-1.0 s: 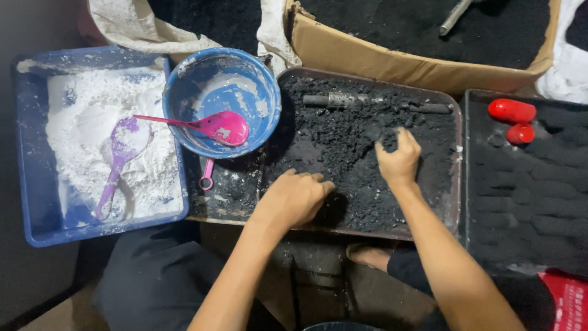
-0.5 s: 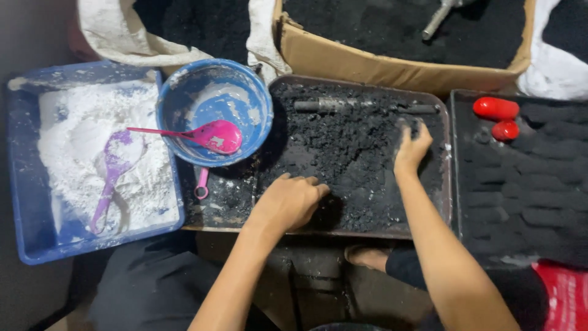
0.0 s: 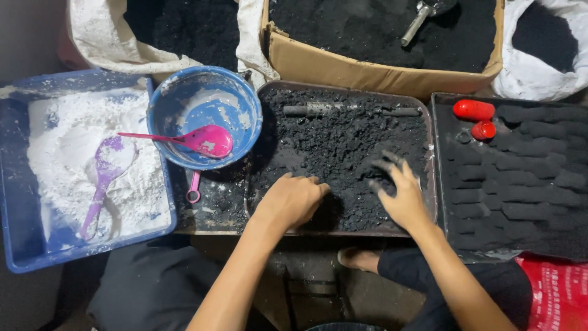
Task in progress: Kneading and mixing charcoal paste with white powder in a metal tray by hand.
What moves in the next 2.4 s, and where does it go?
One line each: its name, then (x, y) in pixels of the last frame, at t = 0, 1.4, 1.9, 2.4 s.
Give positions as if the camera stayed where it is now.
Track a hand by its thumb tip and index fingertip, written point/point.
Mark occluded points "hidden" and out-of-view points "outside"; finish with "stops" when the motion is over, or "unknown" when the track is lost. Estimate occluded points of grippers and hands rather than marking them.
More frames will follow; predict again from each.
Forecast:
left hand: (313, 203)/(322, 190) (306, 211)/(314, 196) (302, 216)/(311, 201) (304, 199)/(292, 213)
right hand: (368, 184)/(372, 163) (359, 133)/(380, 115) (303, 152)/(328, 125) (318, 164)/(327, 143)

